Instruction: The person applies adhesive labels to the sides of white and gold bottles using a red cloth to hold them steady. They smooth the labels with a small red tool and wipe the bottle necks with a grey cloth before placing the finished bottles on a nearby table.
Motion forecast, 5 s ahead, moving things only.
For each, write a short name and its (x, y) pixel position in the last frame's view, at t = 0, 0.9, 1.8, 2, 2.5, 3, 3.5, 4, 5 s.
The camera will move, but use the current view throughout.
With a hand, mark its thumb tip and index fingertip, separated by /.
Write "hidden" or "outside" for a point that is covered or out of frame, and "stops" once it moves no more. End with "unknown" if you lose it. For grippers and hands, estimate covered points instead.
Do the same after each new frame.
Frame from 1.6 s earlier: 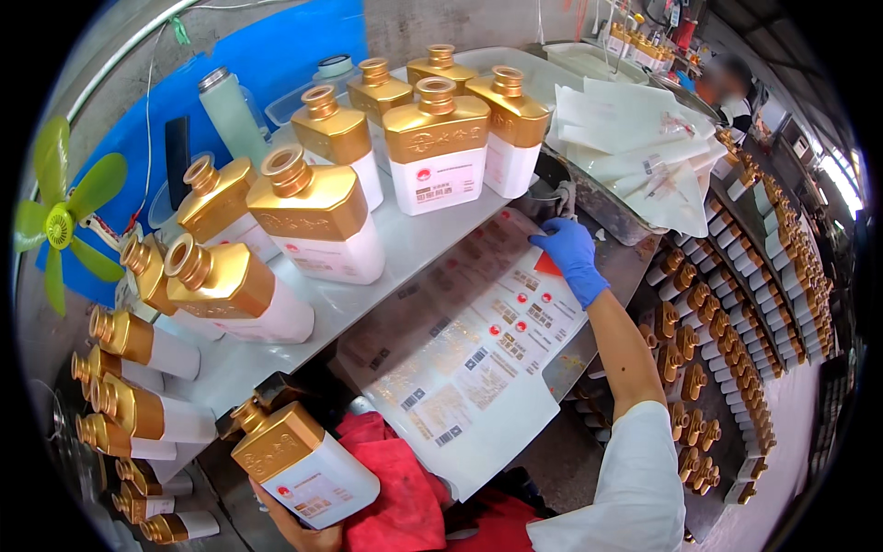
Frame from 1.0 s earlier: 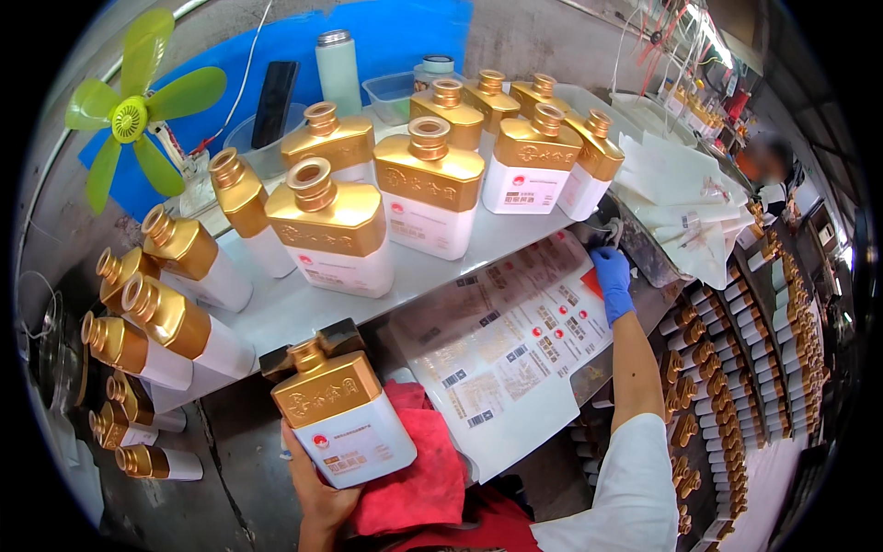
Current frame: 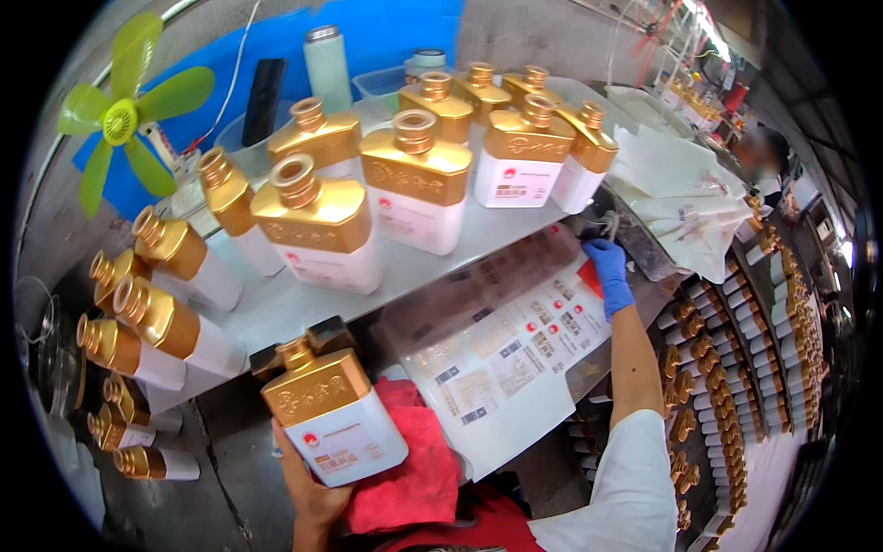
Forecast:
white and gold bottle: (334, 415) (340, 411) (344, 414) (344, 414) (344, 414) (344, 414) (344, 414) (340, 413) (335, 438)
small red squeegee: (588, 275) (594, 361) (401, 441) (384, 431) (379, 397) (382, 394) (381, 390) (383, 391) (392, 408)
thin clear neck label: hidden hidden (324, 396) (319, 383) (315, 355) (316, 356) (314, 357) (315, 354) hidden
left hand: (362, 464)/(290, 411) (383, 465)/(286, 407) (308, 409)/(302, 404) (302, 396)/(296, 392) (296, 365)/(292, 363) (296, 363)/(290, 360) (289, 366)/(279, 358) (293, 348)/(305, 335) (297, 402)/(298, 367)
right hand: (585, 245)/(587, 244) (574, 322)/(576, 320) (344, 394)/(350, 384) (337, 384)/(343, 374) (332, 352)/(341, 346) (333, 352)/(346, 346) (332, 352)/(343, 346) (332, 353)/(342, 346) (327, 380)/(333, 372)

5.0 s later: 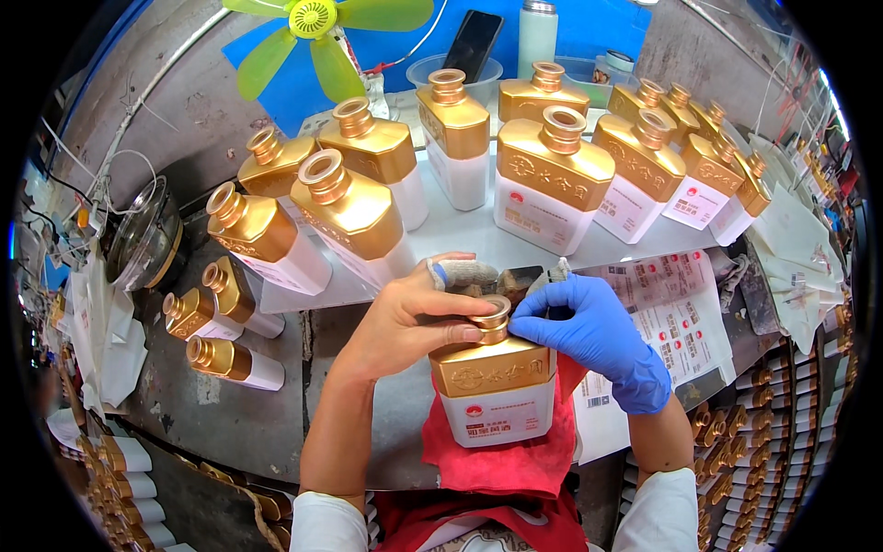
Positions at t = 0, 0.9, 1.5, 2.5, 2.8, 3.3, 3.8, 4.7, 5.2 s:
white and gold bottle: (494, 386) (495, 386) (486, 398) (462, 428) (468, 429) (481, 426) (498, 401) (493, 370) (498, 373)
small red squeegee: (568, 367) (574, 350) hidden (634, 424) (641, 447) (609, 408) (583, 377) hidden hidden
left hand: (473, 341)/(492, 305) (475, 341)/(490, 306) (480, 339)/(504, 318) (474, 350)/(522, 364) (479, 356)/(523, 367) (463, 345)/(513, 343) (447, 300)/(485, 309) (458, 272)/(464, 277) (465, 273)/(474, 283)
right hand: (515, 325)/(516, 320) (516, 319)/(510, 308) (506, 421)/(520, 352) (516, 408)/(464, 395) (535, 420)/(471, 399) (552, 439)/(547, 370) (539, 314)/(516, 240) (579, 428)/(568, 405) (541, 451)/(533, 422)

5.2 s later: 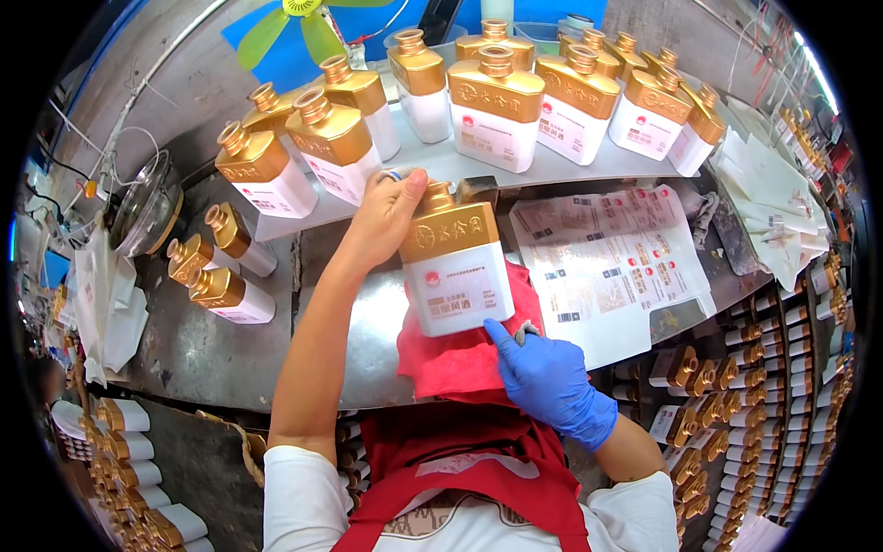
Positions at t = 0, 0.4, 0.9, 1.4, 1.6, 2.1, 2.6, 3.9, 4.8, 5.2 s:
white and gold bottle: (457, 266) (452, 269) (450, 281) (468, 325) (457, 326) (449, 336) (620, 379) (710, 472) hidden hidden
left hand: (421, 174)/(436, 195) (421, 177)/(429, 192) (385, 207)/(407, 216) (422, 293)/(436, 218) (418, 295)/(427, 210) (368, 328)/(391, 227) (339, 286)/(358, 244) (370, 226)/(367, 218) (333, 352)/(330, 356) (188, 548)/outside
right hand: (507, 354)/(496, 322) (509, 354)/(496, 320) (472, 304)/(458, 253) (442, 284)/(447, 248) (443, 286)/(444, 263) (448, 312)/(454, 292) (616, 408)/(643, 378) (728, 470)/(722, 472) (740, 338)/(734, 336) (602, 307)/(590, 288)

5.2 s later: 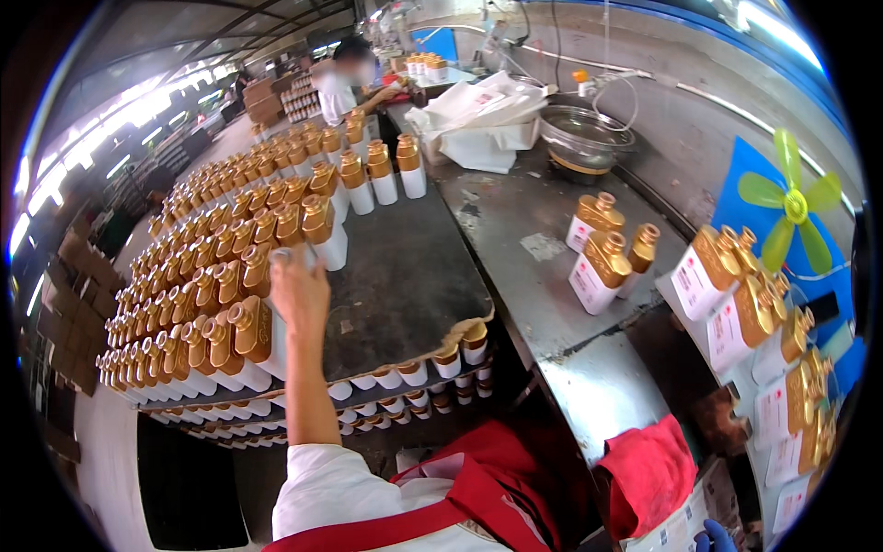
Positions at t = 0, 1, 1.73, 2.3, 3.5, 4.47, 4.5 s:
white and gold bottle: (292, 283) (667, 426) (714, 438) stops
left hand: (327, 256)/(310, 243) (643, 397)/(663, 375) (680, 445)/(701, 395) (679, 443)/(694, 390) (678, 446)/(698, 398) stops
right hand: (703, 539)/(709, 526) (650, 497)/(703, 452) (685, 472)/(698, 461) (711, 504)/(725, 498) (730, 500)/(745, 492) stops

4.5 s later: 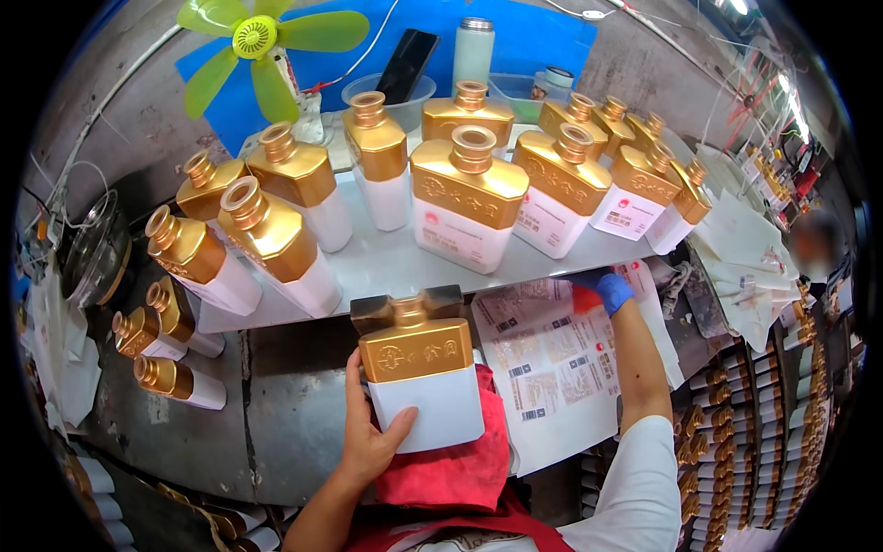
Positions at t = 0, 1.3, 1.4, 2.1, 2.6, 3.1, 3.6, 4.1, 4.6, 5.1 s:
white and gold bottle: (422, 382) (416, 404) (416, 404) (418, 385) (421, 381) stops
small red squeegee: (585, 298) hidden hidden hidden hidden hidden hidden (486, 432) (490, 431) (494, 429)
clear label with text and barcode: hidden (464, 495) (450, 496) (428, 411) (428, 411) (431, 407) (435, 404) (431, 395) stops
left hand: (412, 412)/(362, 348) (444, 500)/(456, 465) (434, 502)/(431, 456) (400, 404)/(347, 355) (422, 398)/(361, 344) (419, 393)/(367, 339) (413, 386)/(365, 337) (412, 389)/(370, 334) (421, 410)/(363, 344) (421, 417)/(360, 347)
right hand: (546, 275)/(549, 249) (466, 499)/(466, 476) (462, 497)/(466, 481) (463, 390)/(471, 377) (443, 401)/(472, 340) (449, 392)/(471, 341) (449, 378)/(470, 338) (448, 382)/(467, 338) (448, 405)/(458, 355) (448, 409)/(458, 354)

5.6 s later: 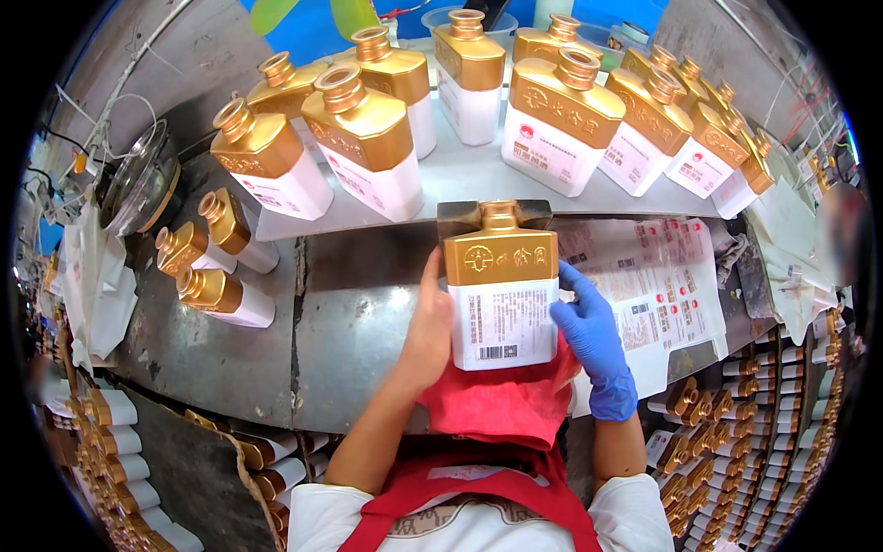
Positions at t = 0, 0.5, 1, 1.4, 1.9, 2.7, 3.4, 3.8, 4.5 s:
white and gold bottle: (502, 295) (501, 294) (505, 294) (498, 293) (507, 296) (502, 298) (533, 310) (540, 317) (477, 303)
small red squeegee: (566, 362) (559, 360) (613, 330) (552, 310) (495, 385) (500, 396) hidden hidden hidden
left hand: (456, 292)/(438, 253) (475, 298)/(445, 249) (476, 309)/(444, 253) (477, 309)/(441, 253) (483, 366)/(441, 282) (478, 360)/(421, 295) (500, 371)/(507, 331) (495, 373)/(504, 340) (476, 385)/(442, 327)
right hand: (545, 306)/(555, 264) (530, 302)/(539, 262) (636, 307)/(624, 294) (553, 313)/(573, 281) (517, 391)/(502, 388) (524, 402)/(518, 395) (564, 338)/(592, 284) (563, 350)/(590, 298) (524, 407)/(547, 341)

